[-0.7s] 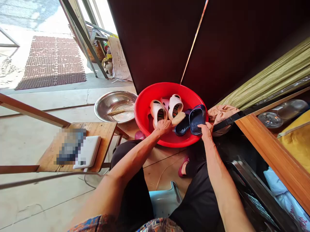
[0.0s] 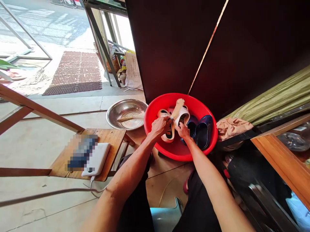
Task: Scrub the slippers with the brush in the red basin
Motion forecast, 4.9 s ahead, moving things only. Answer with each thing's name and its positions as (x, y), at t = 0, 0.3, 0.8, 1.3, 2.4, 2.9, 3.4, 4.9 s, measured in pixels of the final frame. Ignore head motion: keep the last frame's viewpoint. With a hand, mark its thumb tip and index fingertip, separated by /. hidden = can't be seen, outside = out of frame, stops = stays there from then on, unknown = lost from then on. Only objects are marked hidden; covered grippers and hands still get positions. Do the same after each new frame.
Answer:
scrub brush with beige bristles: (176, 111) (170, 111) (180, 125) (178, 125) (188, 125) (193, 123) (187, 124) (197, 128)
white slipper with striped insole: (182, 118) (182, 120) (185, 132) (184, 133) (200, 135) (201, 136) (201, 133) (210, 138)
left hand: (171, 119)/(170, 120) (166, 117)/(165, 119) (175, 129)/(173, 129) (175, 131)/(172, 131) (184, 131)/(180, 131) (187, 131)/(184, 131) (184, 133)/(180, 132) (190, 135)/(186, 138)
right hand: (177, 127)/(178, 125) (181, 127)/(180, 129) (181, 143)/(187, 140) (183, 146)/(189, 131) (197, 143)/(201, 136) (196, 143)/(200, 139) (201, 137)/(202, 135) (207, 147)/(214, 138)

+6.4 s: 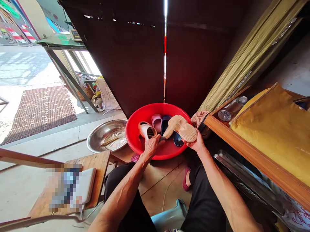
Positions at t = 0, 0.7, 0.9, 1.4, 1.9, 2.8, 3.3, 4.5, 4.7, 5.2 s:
scrub brush with beige bristles: (170, 130) (160, 124) (173, 131) (180, 138) (163, 129) (178, 133) (170, 132) (169, 138) stops
white slipper with striped insole: (184, 129) (179, 129) (181, 129) (182, 127) (180, 130) (178, 136) (180, 135) (175, 130) stops
left hand: (162, 140)/(161, 138) (156, 133)/(155, 131) (165, 141)/(166, 137) (171, 146)/(172, 142) (161, 135)/(160, 137) (168, 141)/(169, 139) (165, 139)/(164, 140) unknown
right hand: (195, 127)/(183, 131) (190, 128)/(179, 133) (191, 127)/(180, 131) (192, 126)/(185, 128) (187, 128)/(183, 134) (187, 142)/(184, 129) (185, 141)/(186, 128) (180, 139)/(177, 128) (176, 139)/(172, 132) (176, 139)/(172, 130)

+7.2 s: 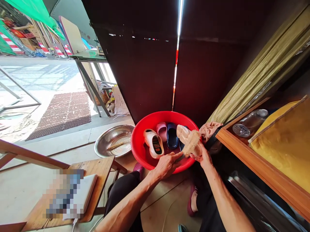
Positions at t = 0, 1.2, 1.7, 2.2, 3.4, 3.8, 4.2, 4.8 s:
scrub brush with beige bristles: (188, 148) (168, 130) (160, 127) (159, 124) (165, 133) (164, 132) (164, 129) (172, 133)
white slipper with striped insole: (154, 143) (154, 143) (154, 143) (154, 145) (171, 152) stops
left hand: (181, 162)/(183, 153) (165, 138)/(165, 137) (158, 136)/(158, 134) (158, 132)/(158, 131) (159, 145)/(161, 139) (159, 144)/(160, 138) (160, 141)/(161, 136) (166, 142)/(168, 139)
right hand: (198, 142)/(196, 145) (183, 147)/(189, 142) (186, 146)/(191, 144) (157, 151)/(162, 153) (180, 156)/(180, 151) (185, 145)/(190, 139) (181, 148)/(191, 139) (188, 140)/(193, 134)

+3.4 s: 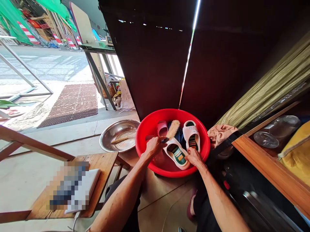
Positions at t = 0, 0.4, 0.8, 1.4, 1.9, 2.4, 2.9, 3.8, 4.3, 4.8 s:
scrub brush with beige bristles: (171, 132) (170, 131) (170, 128) (179, 134) (181, 140) (174, 133) (176, 136) (181, 136) (194, 148) (189, 139)
white slipper with striped insole: (192, 137) (192, 135) (192, 135) (196, 137) (197, 146) (190, 144) (190, 146) (193, 147) (198, 136) (199, 140)
left hand: (165, 145)/(167, 138) (165, 144)/(166, 137) (166, 141)/(167, 135) (172, 143)/(174, 139) (175, 149)/(176, 147) (171, 142)/(172, 141) (172, 145)/(172, 144) (173, 144)/(171, 142) (181, 160)/(182, 152) (180, 151)/(180, 144)
right hand: (186, 158)/(186, 153) (192, 147)/(197, 140) (186, 149)/(198, 140) (196, 142)/(201, 136) (197, 154)/(201, 142) (198, 155)/(194, 143) (197, 156)/(191, 148) (199, 156)/(194, 146) (203, 145)/(204, 140) (210, 141)/(200, 140)

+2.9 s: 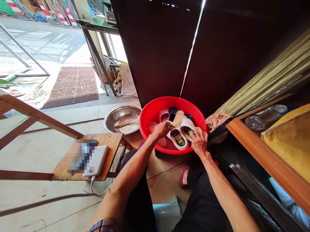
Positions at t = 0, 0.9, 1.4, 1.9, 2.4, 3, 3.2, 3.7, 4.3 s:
scrub brush with beige bristles: (176, 121) (180, 120) (192, 131) (188, 123) (183, 116) (188, 127) (185, 122) (191, 125) (192, 127)
white slipper with striped insole: (188, 130) (191, 130) (196, 121) (196, 123) (197, 127) (199, 124) (203, 121) (207, 120) (206, 125)
left hand: (172, 128)/(172, 128) (173, 127)/(172, 126) (179, 139)/(181, 134) (179, 132)/(180, 128) (175, 126)/(175, 124) (179, 138)/(180, 132) (176, 132)/(177, 125) (185, 136)/(185, 133) (186, 138)/(186, 132)
right hand: (194, 139)/(189, 132) (195, 139)/(192, 130) (200, 129)/(201, 125) (207, 125)/(197, 125) (208, 129)/(193, 125) (212, 128)/(202, 123) (214, 127)/(201, 123) (216, 126)/(207, 119) (217, 128)/(205, 122)

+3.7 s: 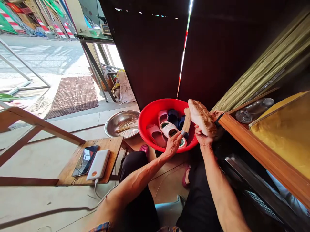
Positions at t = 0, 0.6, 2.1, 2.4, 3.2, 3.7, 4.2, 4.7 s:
scrub brush with beige bristles: (186, 124) (188, 126) (188, 138) (192, 138) (197, 134) (195, 135) (189, 124) (188, 122)
white slipper with striped insole: (201, 117) (200, 122) (194, 131) (194, 129) (200, 121) (199, 121) (194, 119) (200, 122)
left hand: (181, 134)/(182, 131) (183, 137)/(183, 131) (179, 147)/(179, 145) (195, 139)/(194, 140) (194, 143)/(191, 138) (188, 146)/(187, 143) (181, 131)/(180, 127) (183, 131)/(183, 128)
right hand: (210, 122)/(201, 117) (211, 124)/(199, 120) (193, 140)/(200, 129) (193, 141)/(196, 130) (200, 127)/(201, 125) (200, 126)/(199, 127) (194, 127)/(197, 124) (200, 130)/(204, 126)

